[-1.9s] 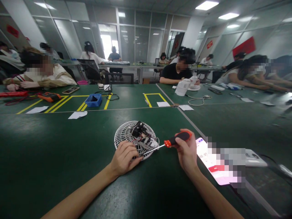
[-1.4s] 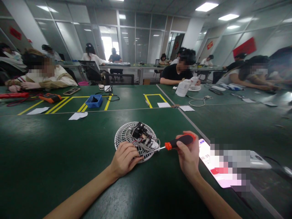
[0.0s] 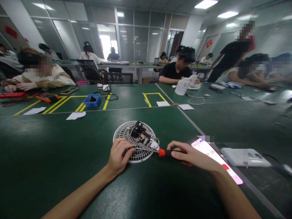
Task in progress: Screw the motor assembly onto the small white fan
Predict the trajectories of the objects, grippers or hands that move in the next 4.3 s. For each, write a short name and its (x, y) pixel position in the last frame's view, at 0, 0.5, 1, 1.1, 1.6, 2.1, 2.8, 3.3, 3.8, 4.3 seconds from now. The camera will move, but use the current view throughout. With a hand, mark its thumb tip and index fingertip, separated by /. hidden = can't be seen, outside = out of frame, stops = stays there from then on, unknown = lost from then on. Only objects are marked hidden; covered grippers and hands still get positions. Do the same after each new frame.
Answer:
red and black screwdriver: (162, 153) (165, 147) (163, 149) (163, 149) (165, 158) (166, 160) (171, 156) (176, 147) stops
left hand: (133, 147)/(134, 146) (131, 147)/(135, 144) (130, 146)/(134, 143) (130, 146)/(135, 144) (131, 152)/(136, 151) (133, 155)/(136, 157) (129, 160)/(126, 140) (142, 135)/(142, 133) stops
right hand: (169, 152)/(168, 153) (172, 142)/(174, 149) (170, 156)/(173, 149) (170, 151)/(171, 151) (167, 160)/(167, 161) (166, 166)/(168, 165) (170, 164)/(173, 157) (175, 153)/(178, 149) (174, 153)/(178, 150) (174, 151)/(173, 147)

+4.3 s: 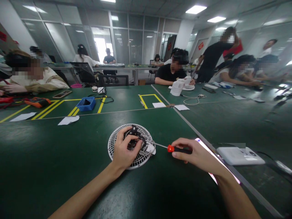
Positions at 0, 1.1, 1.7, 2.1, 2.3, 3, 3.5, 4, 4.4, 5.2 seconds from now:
red and black screwdriver: (171, 149) (171, 150) (167, 150) (162, 151) (157, 150) (157, 151) (160, 152) (161, 152) (159, 152) (161, 149)
white fan grille with motor assembly: (130, 146) (131, 146) (127, 148) (122, 150) (117, 152) (117, 151) (120, 151) stops
left hand: (139, 140)/(137, 139) (139, 140)/(138, 139) (135, 142)/(134, 141) (129, 144)/(127, 143) (124, 145)/(122, 145) (125, 144)/(122, 145) (128, 143)/(126, 144) stops
right hand: (171, 153)/(170, 149) (170, 148)/(172, 155) (167, 150)/(169, 156) (161, 160)/(167, 151) (155, 155)/(163, 151) (154, 155)/(161, 154) (159, 165)/(162, 151) (158, 146)/(163, 158) (158, 153)/(163, 155) (160, 147)/(158, 142)

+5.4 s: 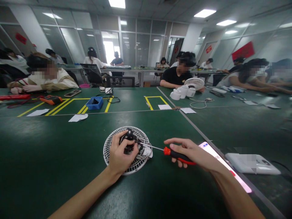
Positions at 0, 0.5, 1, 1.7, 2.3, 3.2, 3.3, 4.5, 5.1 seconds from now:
right hand: (166, 144)/(163, 143) (168, 151)/(165, 140) (168, 158)/(169, 145) (166, 153)/(168, 150) (171, 145)/(168, 150) (171, 150)/(170, 141) (171, 147)/(169, 141) (171, 146)/(169, 146) (171, 144)/(168, 144)

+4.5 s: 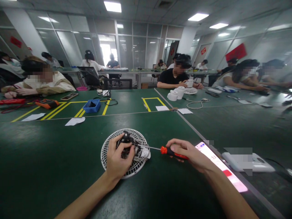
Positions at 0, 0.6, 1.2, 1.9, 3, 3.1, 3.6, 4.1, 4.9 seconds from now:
left hand: (132, 146)/(130, 145) (131, 145)/(131, 143) (131, 145)/(132, 142) (132, 143)/(129, 131) (134, 146)/(130, 132) (134, 146)/(130, 132) (131, 146)/(130, 134) stops
right hand: (169, 148)/(167, 147) (169, 146)/(167, 146) (168, 144)/(166, 145) (168, 149)/(166, 144) (172, 148)/(171, 141) (172, 150)/(172, 141) (172, 143)/(170, 143) (172, 137)/(169, 145) (173, 140)/(171, 143)

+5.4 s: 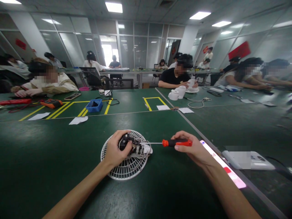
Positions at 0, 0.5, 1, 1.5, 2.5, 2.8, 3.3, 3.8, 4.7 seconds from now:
left hand: (129, 140)/(130, 133) (130, 140)/(131, 133) (134, 142)/(131, 133) stops
right hand: (174, 147)/(177, 139) (172, 135)/(170, 139) (177, 132)/(171, 137) (175, 145)/(172, 135) (174, 149)/(174, 142) (173, 135)/(167, 137) (172, 144)/(171, 135) (175, 134)/(169, 138) (172, 143)/(171, 139)

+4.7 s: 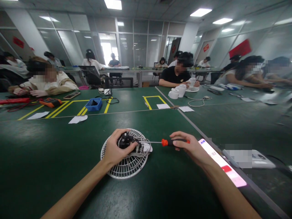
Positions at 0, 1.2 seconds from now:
right hand: (172, 142)/(171, 137) (157, 144)/(156, 135)

